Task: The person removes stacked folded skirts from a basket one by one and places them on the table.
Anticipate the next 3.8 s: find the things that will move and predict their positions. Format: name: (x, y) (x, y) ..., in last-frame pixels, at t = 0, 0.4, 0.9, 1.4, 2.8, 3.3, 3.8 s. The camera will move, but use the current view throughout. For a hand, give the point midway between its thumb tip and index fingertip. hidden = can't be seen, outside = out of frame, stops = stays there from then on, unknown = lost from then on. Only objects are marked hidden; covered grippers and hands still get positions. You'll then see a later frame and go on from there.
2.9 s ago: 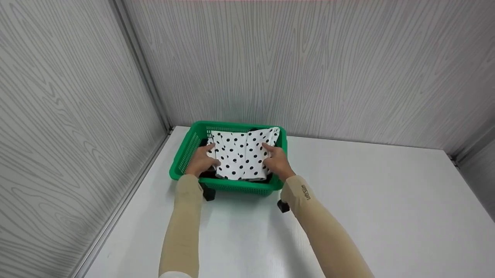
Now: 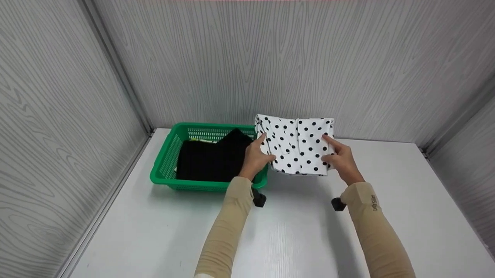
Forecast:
white skirt with black polka dots: (296, 146) (304, 151) (307, 160) (309, 163) stops
left hand: (265, 141) (278, 147) (284, 158) (286, 162) (266, 153) (246, 151) (230, 150)
right hand: (319, 144) (326, 150) (328, 158) (330, 158) (311, 143) (298, 140) (286, 141)

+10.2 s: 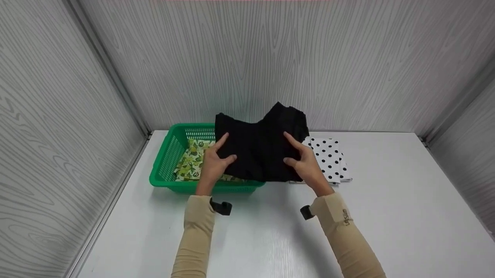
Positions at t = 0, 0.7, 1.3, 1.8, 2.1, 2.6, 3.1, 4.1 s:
black folded skirt: (261, 148) (273, 152) (298, 167) (313, 183) (316, 195) (316, 208) stops
left hand: (230, 140) (240, 144) (263, 158) (280, 175) (283, 187) (282, 202) (278, 206) (252, 182)
right hand: (282, 142) (294, 149) (320, 163) (336, 180) (337, 192) (338, 207) (338, 212) (325, 179)

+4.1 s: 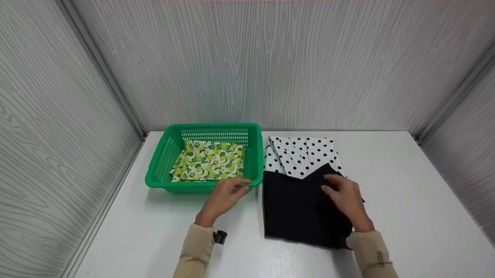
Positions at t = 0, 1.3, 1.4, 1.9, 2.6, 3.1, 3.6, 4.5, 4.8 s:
lemon-print folded skirt: (209, 161) (209, 161) (209, 161) (209, 161) (209, 161) (212, 161) (212, 162) (215, 159) (217, 153)
left hand: (248, 182) (204, 157) (201, 155) (193, 153) (187, 156) (186, 159) (190, 162) (191, 157) (192, 151)
right hand: (320, 178) (244, 151) (239, 151) (230, 153) (231, 158) (230, 160) (224, 166) (229, 157) (232, 151)

